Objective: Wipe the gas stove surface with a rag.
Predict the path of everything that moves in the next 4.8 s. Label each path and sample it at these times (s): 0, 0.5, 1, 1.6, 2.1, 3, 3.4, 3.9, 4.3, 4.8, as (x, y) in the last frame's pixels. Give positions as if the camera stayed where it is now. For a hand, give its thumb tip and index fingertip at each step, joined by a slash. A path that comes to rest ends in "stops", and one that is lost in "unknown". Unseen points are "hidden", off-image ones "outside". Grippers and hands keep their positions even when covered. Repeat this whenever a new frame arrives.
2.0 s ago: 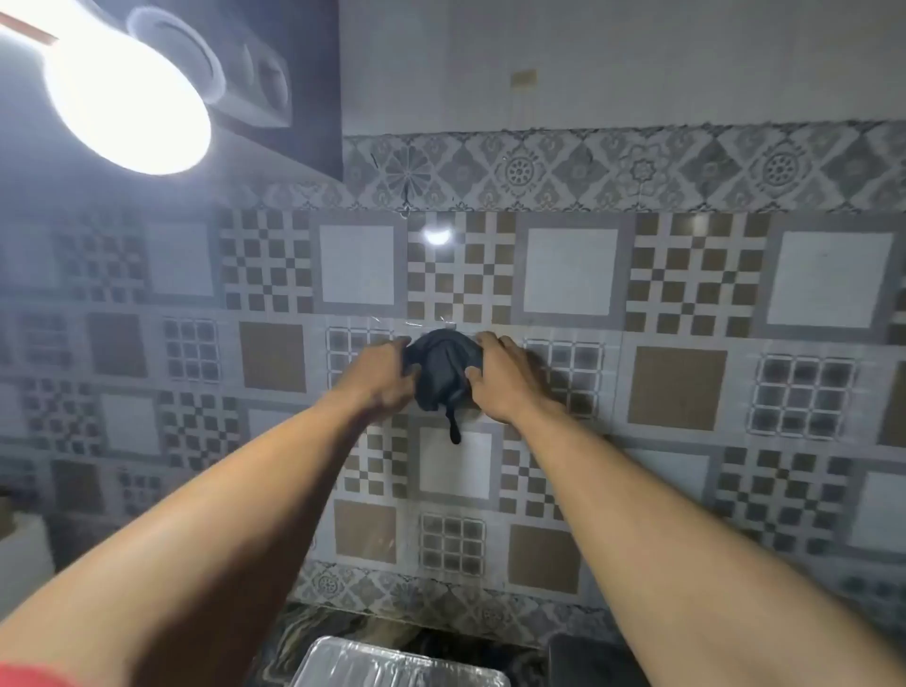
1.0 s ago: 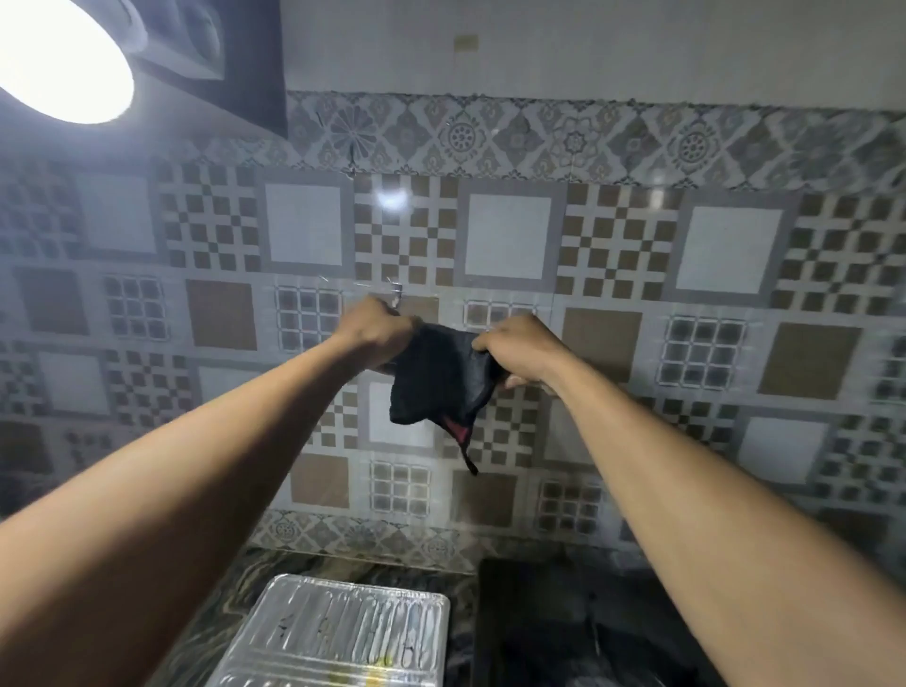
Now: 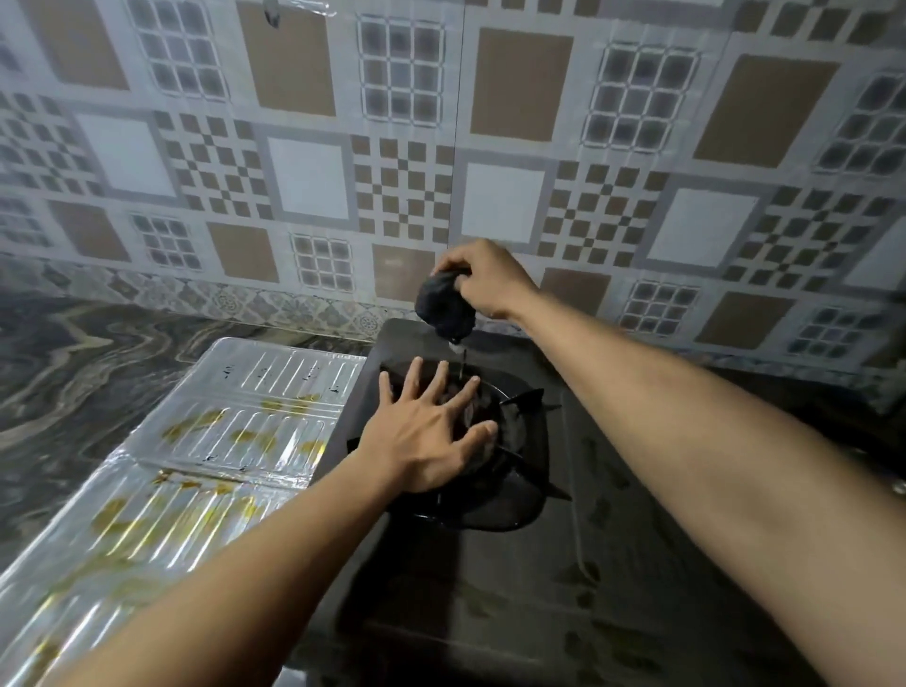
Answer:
dark gray rag: (444, 306) (424, 335) (437, 343) (497, 351) (581, 362) (680, 413) (640, 410) (577, 457) (678, 460) (623, 508)
left hand: (491, 423)/(475, 372) (478, 413)/(464, 368) (470, 411)/(449, 367) (515, 399)/(493, 350) (547, 422)/(537, 365) (545, 430)/(536, 374) (541, 429)/(538, 377) (538, 427)/(535, 382) (551, 440)/(533, 386) (547, 438)/(536, 393)
right hand: (470, 280)/(433, 277) (427, 331)/(411, 314) (445, 339)/(417, 325) (506, 347)/(493, 331) (596, 371)/(586, 347) (669, 416)/(682, 391) (648, 412)/(650, 397) (568, 482)/(567, 447) (684, 472)/(692, 445) (628, 522)/(632, 482)

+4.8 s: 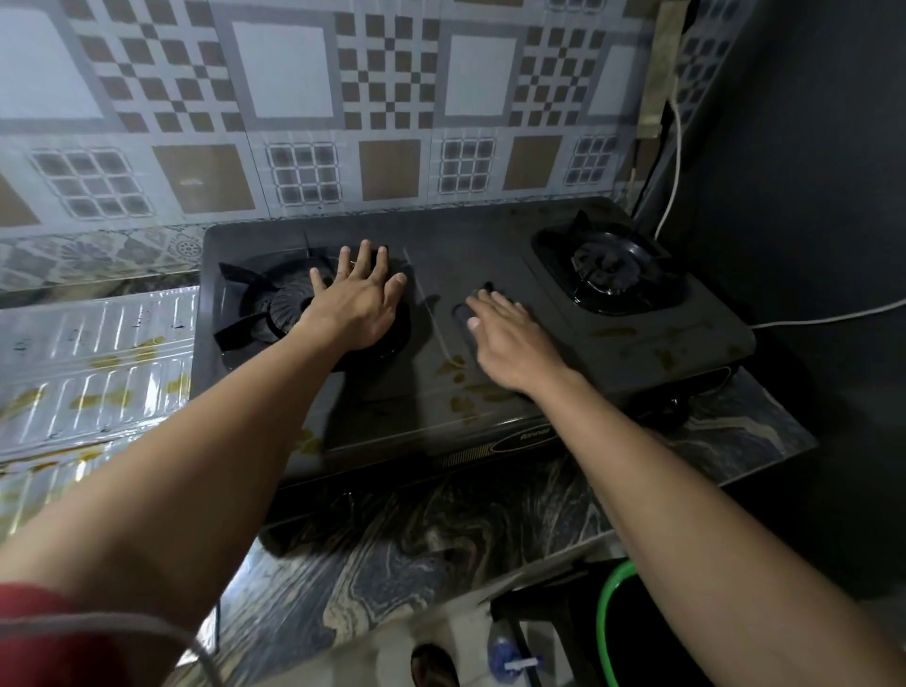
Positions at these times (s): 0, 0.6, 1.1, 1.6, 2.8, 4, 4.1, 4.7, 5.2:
dark gray rag: (470, 312) (443, 350) (533, 312) (418, 389) (686, 323) (653, 241) (648, 233) (606, 205) (544, 199)
left hand: (399, 278)/(381, 248) (408, 281)/(380, 247) (403, 282)/(380, 247) (401, 284)/(383, 248) (612, 345)/(571, 302) (580, 318)/(548, 268) (580, 320)/(545, 271) (560, 303)/(519, 255) (531, 314)/(495, 253)
right hand: (475, 317)/(472, 293) (451, 362)/(448, 328) (540, 320)/(543, 296) (430, 404)/(421, 368) (697, 326)/(692, 305) (658, 241)/(648, 234) (649, 232)/(644, 226) (610, 197)/(605, 201) (554, 204)/(551, 196)

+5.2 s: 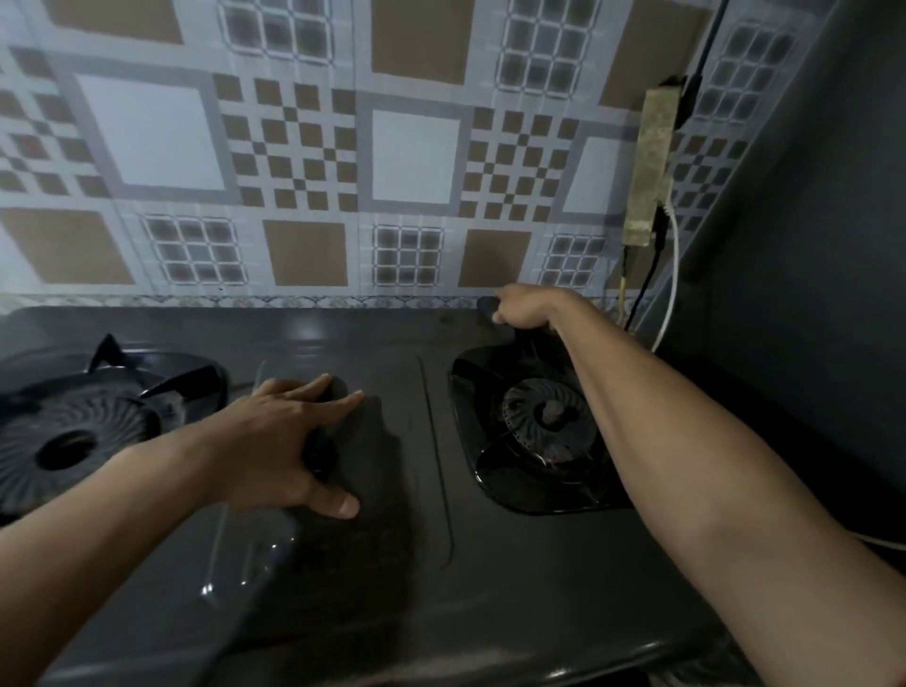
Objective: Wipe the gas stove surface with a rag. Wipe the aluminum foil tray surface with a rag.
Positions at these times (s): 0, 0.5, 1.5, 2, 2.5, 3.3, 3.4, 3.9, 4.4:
dark gray rag: (490, 309) (406, 314) (148, 609) (63, 626) outside outside outside outside hidden
left hand: (365, 519)/(371, 390) (354, 513)/(361, 389) (15, 491)/(63, 415) outside/(53, 408) outside/(55, 397) outside/(28, 400) outside unknown
right hand: (499, 318)/(504, 304) (418, 321)/(418, 318) (135, 646)/(176, 540) (32, 670)/(128, 581) outside outside outside outside unknown

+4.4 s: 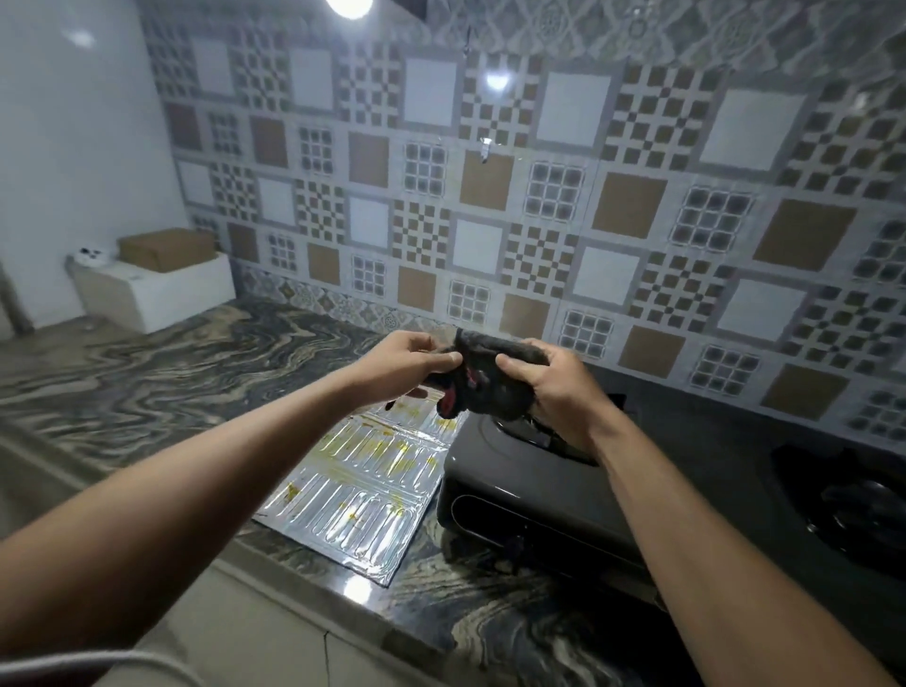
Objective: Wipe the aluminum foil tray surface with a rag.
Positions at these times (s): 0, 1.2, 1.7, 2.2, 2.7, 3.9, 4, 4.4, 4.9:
dark gray rag: (488, 380) (382, 367) (384, 368) (371, 364) (402, 365) (444, 391) (444, 391) (397, 374) (373, 383)
left hand: (457, 359)/(450, 362) (372, 374)/(365, 373) (359, 366)/(378, 335) (351, 375)/(381, 348) (351, 375)/(381, 348) (348, 376)/(380, 352) (341, 378)/(380, 353) stops
right hand: (496, 358)/(491, 355) (387, 353)/(393, 343) (385, 353)/(396, 341) (366, 367)/(372, 358) (400, 362)/(413, 352) (438, 388)/(458, 381) (439, 390)/(459, 382) (386, 381)/(404, 369) (375, 396)/(384, 372)

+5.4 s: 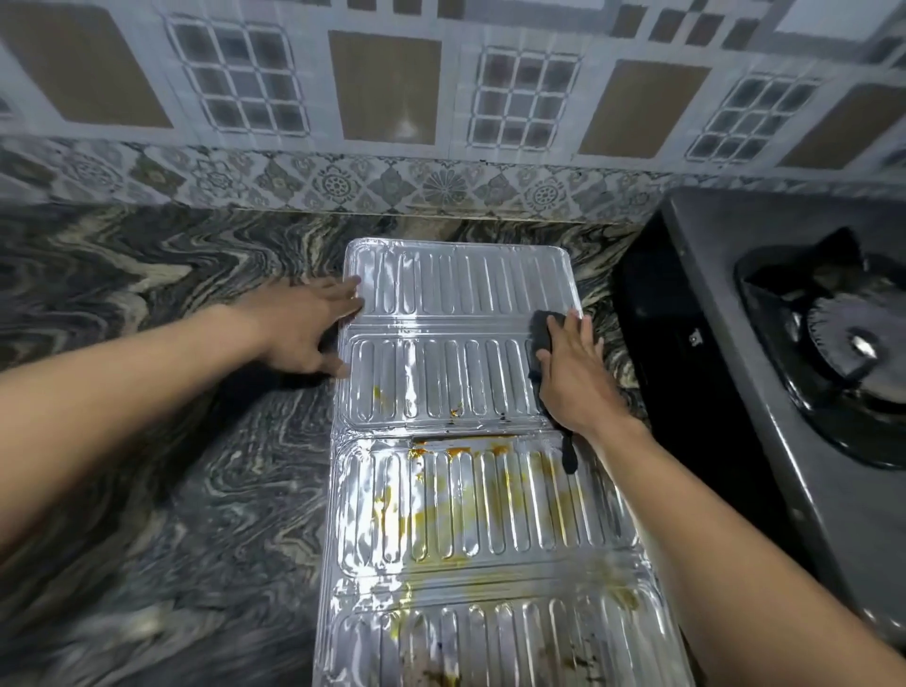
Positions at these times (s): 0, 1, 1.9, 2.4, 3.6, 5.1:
dark gray rag: (545, 340) (408, 377) (430, 432) (494, 421) (541, 474) (559, 495)
left hand: (358, 380)/(365, 289) (352, 447)/(353, 308) (357, 463)/(362, 332) (355, 469)/(362, 336) (352, 468)/(364, 336) (348, 446)/(361, 338)
right hand: (547, 351)/(558, 315) (428, 395)/(405, 362) (462, 469)/(423, 402) (510, 436)/(491, 391) (531, 525)/(525, 450) (561, 528)/(561, 458)

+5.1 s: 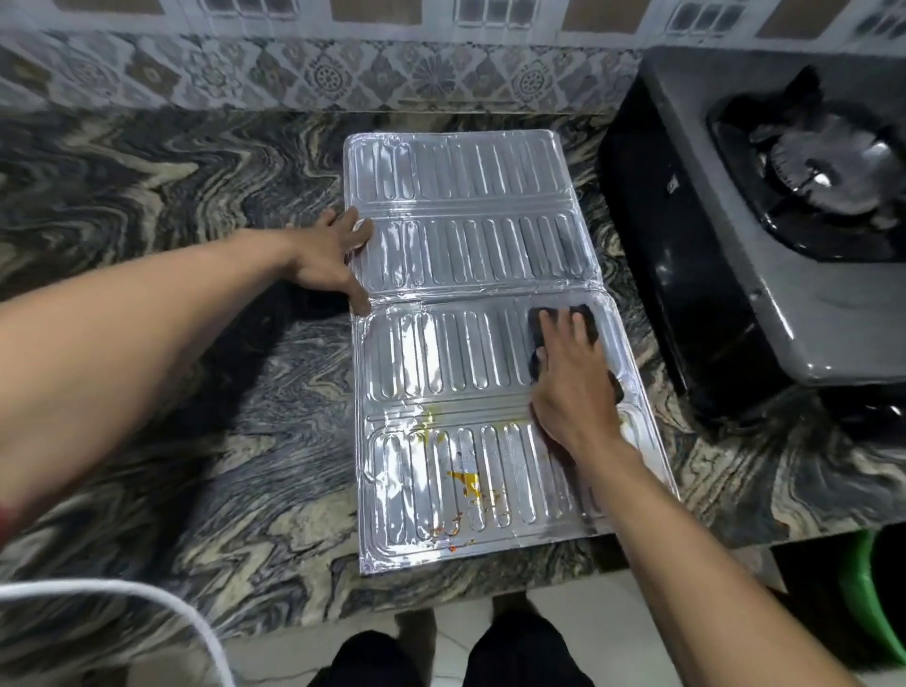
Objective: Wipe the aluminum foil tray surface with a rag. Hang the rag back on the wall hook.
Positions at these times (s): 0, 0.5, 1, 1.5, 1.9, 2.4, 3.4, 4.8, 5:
dark gray rag: (556, 337) (410, 427) (542, 376) (610, 407) (386, 474) (551, 466) (695, 453) outside outside
left hand: (365, 312)/(368, 221) (366, 310)/(368, 219) (397, 371)/(411, 284) (395, 395)/(408, 310) (393, 393)/(407, 309) (392, 390)/(405, 307) (658, 455)/(654, 414) unknown
right hand: (559, 364)/(557, 306) (436, 476)/(389, 405) (545, 398)/(540, 345) (606, 438)/(609, 377) (406, 529)/(359, 464) (570, 506)/(550, 434) (725, 462)/(700, 445) outside outside

